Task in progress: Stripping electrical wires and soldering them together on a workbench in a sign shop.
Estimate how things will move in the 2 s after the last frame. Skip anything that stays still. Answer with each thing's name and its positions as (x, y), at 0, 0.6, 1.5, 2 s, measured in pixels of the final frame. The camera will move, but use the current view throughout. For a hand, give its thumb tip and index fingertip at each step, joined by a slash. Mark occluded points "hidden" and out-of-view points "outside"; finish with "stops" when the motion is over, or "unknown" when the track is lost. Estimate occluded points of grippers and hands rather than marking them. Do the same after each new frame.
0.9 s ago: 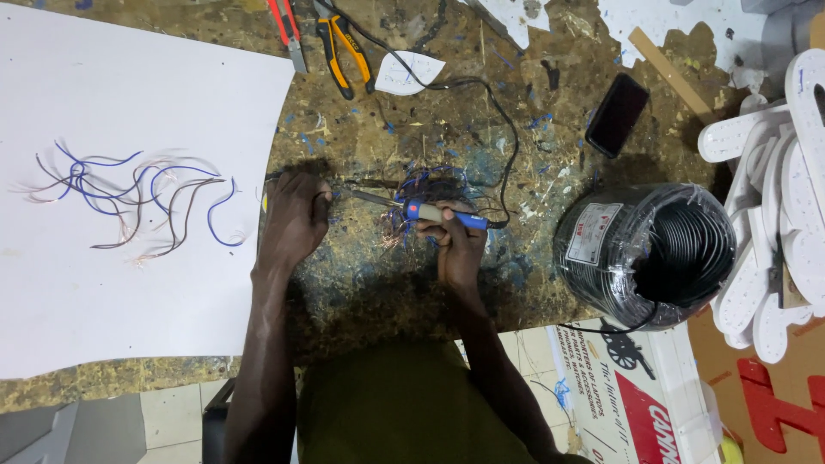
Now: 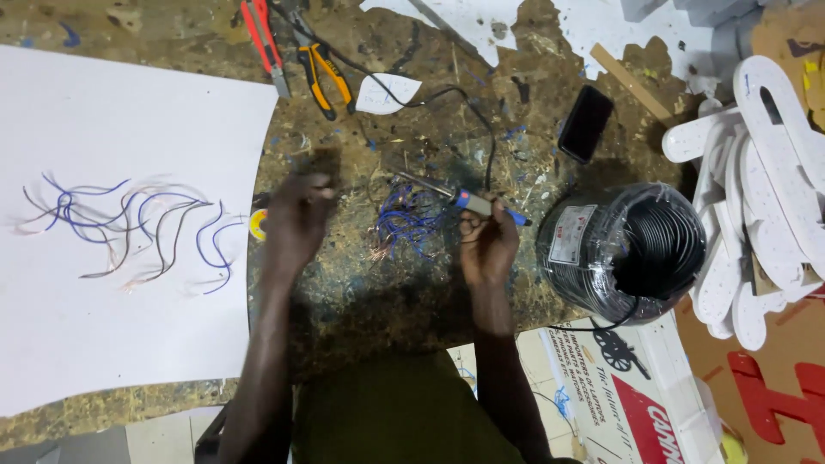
blue and grey soldering iron: (464, 200) (465, 204) (430, 204) (432, 153)
short thin dark wire: (334, 189) (295, 148) (382, 219) (382, 198)
left hand: (329, 190)/(328, 184) (291, 153)/(282, 150) (373, 216)/(372, 213) (366, 201)/(371, 206)
right hand: (498, 205)/(487, 198) (498, 211)/(489, 205) (469, 213)/(457, 203) (460, 173)/(454, 157)

